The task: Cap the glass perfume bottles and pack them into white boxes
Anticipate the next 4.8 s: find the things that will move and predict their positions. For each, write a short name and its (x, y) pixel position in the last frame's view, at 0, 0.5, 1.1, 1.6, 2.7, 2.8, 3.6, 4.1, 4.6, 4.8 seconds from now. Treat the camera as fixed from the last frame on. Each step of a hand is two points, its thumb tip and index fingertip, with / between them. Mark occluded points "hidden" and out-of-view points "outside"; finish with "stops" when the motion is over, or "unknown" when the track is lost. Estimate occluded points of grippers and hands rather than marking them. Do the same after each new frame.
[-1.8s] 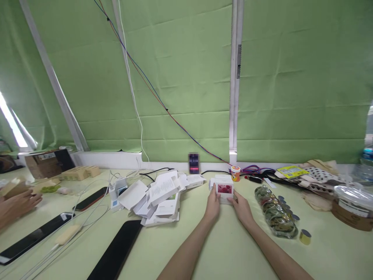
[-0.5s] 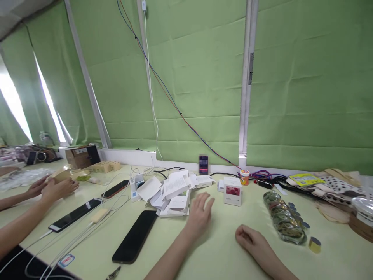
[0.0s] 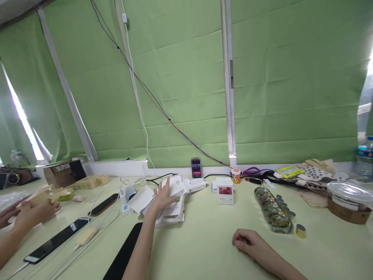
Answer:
white box with yellow flower picture: (174, 187) (211, 214) (222, 231) (216, 223) (221, 221) (223, 216) (234, 211) (231, 204) (227, 205) (227, 209)
left hand: (174, 197)/(170, 178) (209, 209)/(206, 192) (213, 214)/(225, 216) (203, 204)/(224, 213) (207, 206)/(216, 205) unknown
right hand: (235, 243)/(234, 248) (238, 227)/(232, 226) (238, 234)/(230, 217) (236, 243)/(230, 217) (234, 243)/(228, 221) (235, 236)/(232, 218) (242, 223)/(243, 208) (249, 219)/(242, 207) (249, 236)/(236, 226) (247, 239)/(234, 236)

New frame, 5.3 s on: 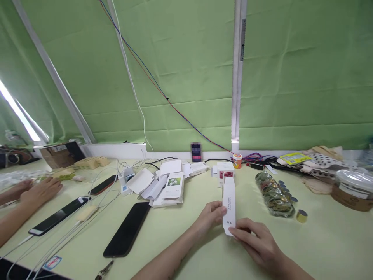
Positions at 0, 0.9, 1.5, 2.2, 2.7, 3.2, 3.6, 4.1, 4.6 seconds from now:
white box with yellow flower picture: (229, 205) (229, 207) (230, 195) (231, 196) (230, 195) (229, 196) (228, 195) (228, 196) (227, 193)
left hand: (227, 207)/(230, 209) (227, 207)/(232, 211) (228, 207)/(226, 193) (233, 220)/(229, 197) (213, 197)/(226, 191) (223, 212)/(224, 195) stops
right hand: (240, 235)/(227, 231) (242, 230)/(231, 222) (237, 216)/(235, 193) (241, 213)/(243, 189) (240, 214)/(241, 188) (239, 216)/(237, 190) (247, 206)/(238, 192) (244, 206)/(236, 194) (243, 211)/(237, 190)

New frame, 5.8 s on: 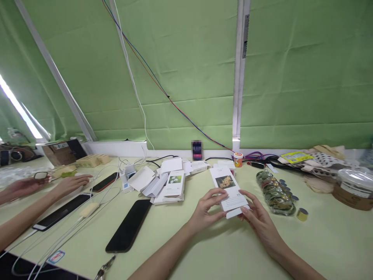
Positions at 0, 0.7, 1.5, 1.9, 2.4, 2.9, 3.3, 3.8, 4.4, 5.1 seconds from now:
white box with yellow flower picture: (228, 191) (228, 191) (226, 190) (228, 191) (228, 190) (231, 192) (230, 209) (236, 215) (235, 216) (237, 218)
left hand: (227, 214)/(229, 195) (228, 219)/(230, 197) (228, 213)/(230, 198) (233, 220)/(230, 201) (230, 215)/(230, 199) (229, 213)/(232, 195) (225, 208)/(223, 187) (230, 214)/(228, 198) (231, 214)/(229, 194) (227, 221)/(230, 196)
right hand: (243, 205)/(239, 192) (245, 204)/(239, 195) (243, 207)/(239, 198) (243, 208)/(239, 201) (246, 205)/(240, 188) (245, 202)/(239, 191) (237, 215)/(235, 205) (252, 201)/(249, 202) (251, 204)/(246, 206) (244, 218)/(239, 204)

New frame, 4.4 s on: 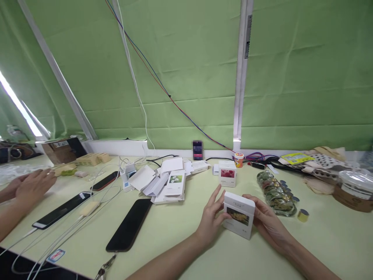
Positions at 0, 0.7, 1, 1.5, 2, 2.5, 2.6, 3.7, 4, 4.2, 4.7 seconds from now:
white cardboard insert: (156, 184) (156, 184) (156, 184) (156, 184) (156, 184) (159, 183) (159, 183) (245, 201) (234, 194) (224, 189) (230, 146)
left hand: (232, 214)/(230, 194) (229, 221)/(232, 196) (233, 215)/(231, 196) (231, 211)/(229, 193) (228, 209)/(226, 189) (161, 185)/(161, 180) (156, 192)/(158, 188) (228, 215)/(228, 187) (221, 204)/(225, 183) (219, 196)/(217, 178) (205, 147)/(227, 146)
right hand: (252, 204)/(247, 206) (246, 218)/(240, 204) (253, 206)/(253, 185) (246, 208)/(245, 192) (245, 208)/(245, 193) (277, 204)/(272, 186) (273, 204)/(268, 188) (252, 218)/(258, 197) (252, 204)/(257, 185) (245, 204)/(242, 183) (250, 153)/(236, 149)

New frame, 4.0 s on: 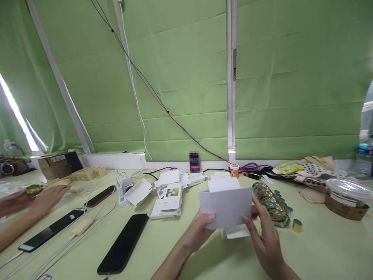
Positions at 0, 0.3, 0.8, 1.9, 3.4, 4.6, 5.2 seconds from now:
white box with yellow flower picture: (236, 232) (236, 232) (236, 232) (236, 232) (236, 232) (235, 226) (231, 220)
white cardboard insert: (226, 205) (217, 199) (219, 160) (211, 174) (213, 174) (231, 195) (230, 200)
left hand: (215, 215)/(220, 194) (214, 207)/(212, 189) (199, 161)/(220, 158) (212, 178)/(217, 159) (200, 165)/(213, 168) (239, 237)/(225, 201) (227, 220)/(219, 195)
right hand: (246, 215)/(250, 195) (238, 214)/(234, 194) (239, 165)/(228, 161) (221, 175)/(225, 192) (221, 190)/(210, 183) (236, 182)/(236, 191) (235, 192)/(228, 199)

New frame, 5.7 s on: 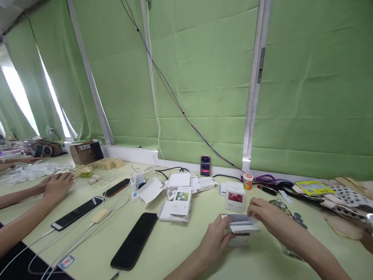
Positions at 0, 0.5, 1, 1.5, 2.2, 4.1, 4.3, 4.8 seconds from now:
glass perfume bottle: (303, 245) (303, 245) (303, 245) (303, 245) (303, 245) (303, 247) (301, 248) (292, 259)
left hand: (233, 235)/(237, 226) (230, 233)/(237, 219) (229, 235)/(236, 226) (228, 236)/(239, 228) (228, 238)/(240, 229) outside outside (292, 274)/(280, 234)
right hand: (257, 214)/(250, 223) (256, 215)/(248, 218) (249, 211)/(246, 220) (251, 212)/(248, 221) (246, 218)/(245, 224) (304, 240)/(307, 244) (309, 245)/(305, 244) (301, 255)/(291, 250)

